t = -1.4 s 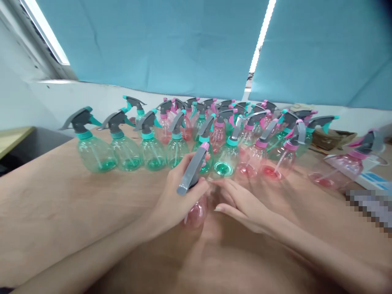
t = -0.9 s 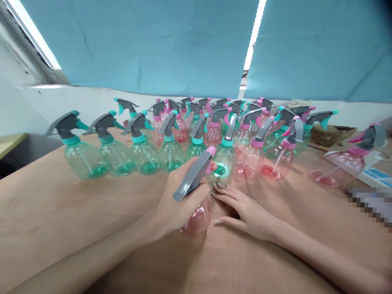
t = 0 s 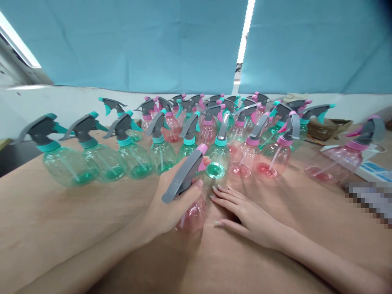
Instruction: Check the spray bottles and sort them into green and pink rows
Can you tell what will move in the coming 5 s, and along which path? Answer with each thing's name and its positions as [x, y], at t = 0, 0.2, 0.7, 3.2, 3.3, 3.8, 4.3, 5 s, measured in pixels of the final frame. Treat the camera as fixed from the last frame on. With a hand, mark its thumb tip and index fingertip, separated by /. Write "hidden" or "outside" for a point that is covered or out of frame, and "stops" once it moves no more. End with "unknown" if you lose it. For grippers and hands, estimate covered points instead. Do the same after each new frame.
pink spray bottle: [191, 201] [191, 200] [191, 201] [195, 203] [195, 203] [195, 203] [198, 203] [201, 203]
left hand: [200, 181]/[209, 164] [201, 179]/[206, 154] [200, 181]/[206, 157] [202, 182]/[204, 184] stops

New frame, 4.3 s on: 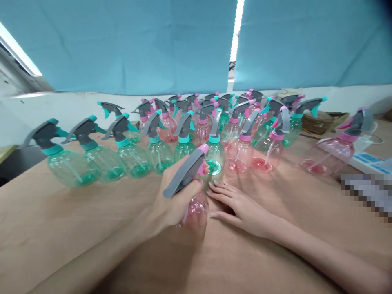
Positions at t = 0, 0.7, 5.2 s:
right hand: [212, 218]/[205, 194] [212, 218]/[205, 194] [230, 213]/[223, 188]

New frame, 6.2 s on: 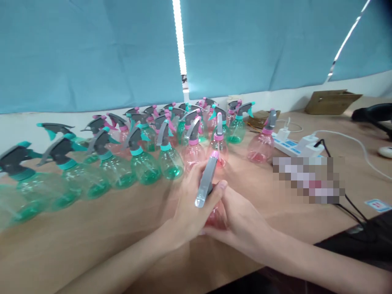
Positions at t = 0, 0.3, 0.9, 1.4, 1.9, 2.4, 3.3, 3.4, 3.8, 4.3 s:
pink spray bottle: [214, 202] [241, 184] [243, 147] stops
pink spray bottle: [263, 144] [263, 144] [263, 144] [263, 144] [263, 144] [260, 138] [190, 206] [172, 217] [128, 228] [119, 231]
right hand: [198, 231]/[203, 197] [238, 199]/[239, 173] [240, 154]/[243, 142] [238, 151]/[240, 137] [267, 136]/[267, 136] [258, 126]/[259, 127] [185, 205]/[186, 197] [165, 213]/[170, 209] [100, 245]/[119, 222] [179, 222]/[175, 200]

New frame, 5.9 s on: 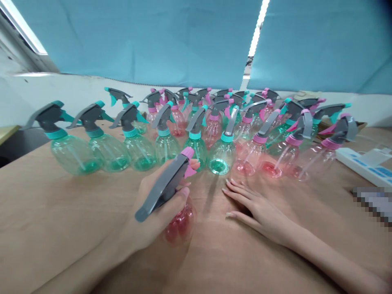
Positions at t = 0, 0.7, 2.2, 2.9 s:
left hand: [186, 187]/[196, 166] [190, 192]/[195, 163] [183, 195]/[194, 182] [187, 192]/[194, 171]

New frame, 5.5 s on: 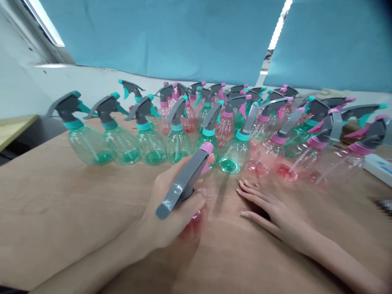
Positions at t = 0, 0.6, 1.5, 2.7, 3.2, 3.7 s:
left hand: [202, 189]/[216, 163] [202, 191]/[213, 165] [199, 193]/[214, 173] [204, 187]/[215, 165] stops

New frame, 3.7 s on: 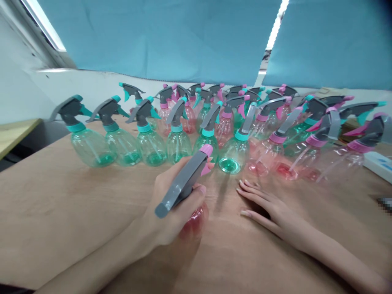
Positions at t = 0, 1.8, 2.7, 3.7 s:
pink spray bottle: [190, 205] [267, 225] outside [385, 156]
left hand: [202, 187]/[213, 166] [295, 207]/[282, 170] [322, 210]/[318, 198] [308, 197]/[303, 191]

